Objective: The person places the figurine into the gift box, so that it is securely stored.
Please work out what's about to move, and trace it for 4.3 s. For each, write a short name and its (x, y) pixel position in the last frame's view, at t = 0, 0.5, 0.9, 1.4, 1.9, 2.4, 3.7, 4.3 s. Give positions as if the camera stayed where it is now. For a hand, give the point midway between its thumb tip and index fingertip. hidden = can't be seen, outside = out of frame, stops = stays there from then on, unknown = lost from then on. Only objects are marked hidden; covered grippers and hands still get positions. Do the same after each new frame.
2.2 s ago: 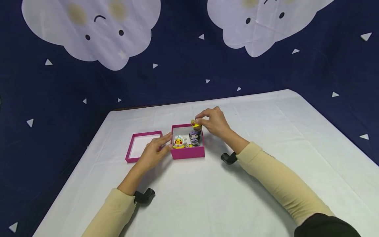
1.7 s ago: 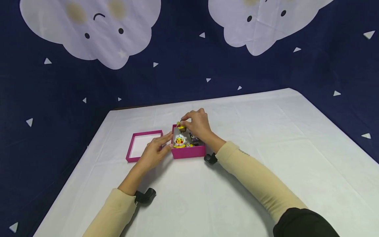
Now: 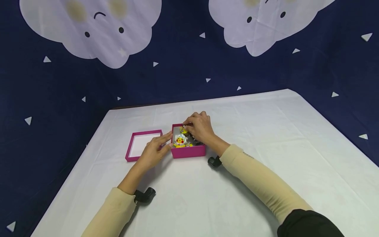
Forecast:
right hand: (184, 125) (184, 125) (185, 125) (184, 129) (184, 128) (185, 130) (214, 119) (162, 120)

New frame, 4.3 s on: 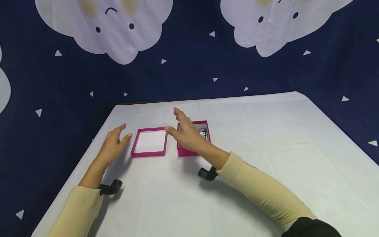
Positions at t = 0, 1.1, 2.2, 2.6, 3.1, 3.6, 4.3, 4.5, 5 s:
pink gift box lid: (150, 142) (149, 142) (149, 142) (146, 139) (147, 117) (173, 103) (184, 107) (186, 105) (191, 113)
left hand: (127, 129) (135, 139) (135, 142) (131, 139) (129, 118) (155, 108) (166, 109) (167, 107) (169, 113)
right hand: (170, 118) (160, 137) (161, 143) (160, 141) (164, 119) (192, 108) (203, 108) (206, 105) (211, 111)

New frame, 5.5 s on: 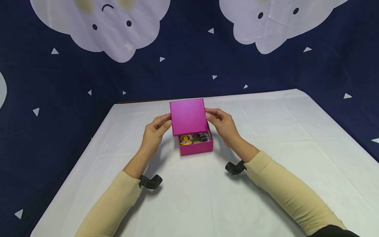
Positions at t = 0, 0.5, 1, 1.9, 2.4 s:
pink gift box lid: (189, 117) (190, 118) (193, 125) (194, 132) (195, 132)
left hand: (171, 118) (173, 122) (177, 128) (179, 134) (179, 133)
right hand: (206, 113) (205, 116) (208, 123) (209, 130) (210, 132)

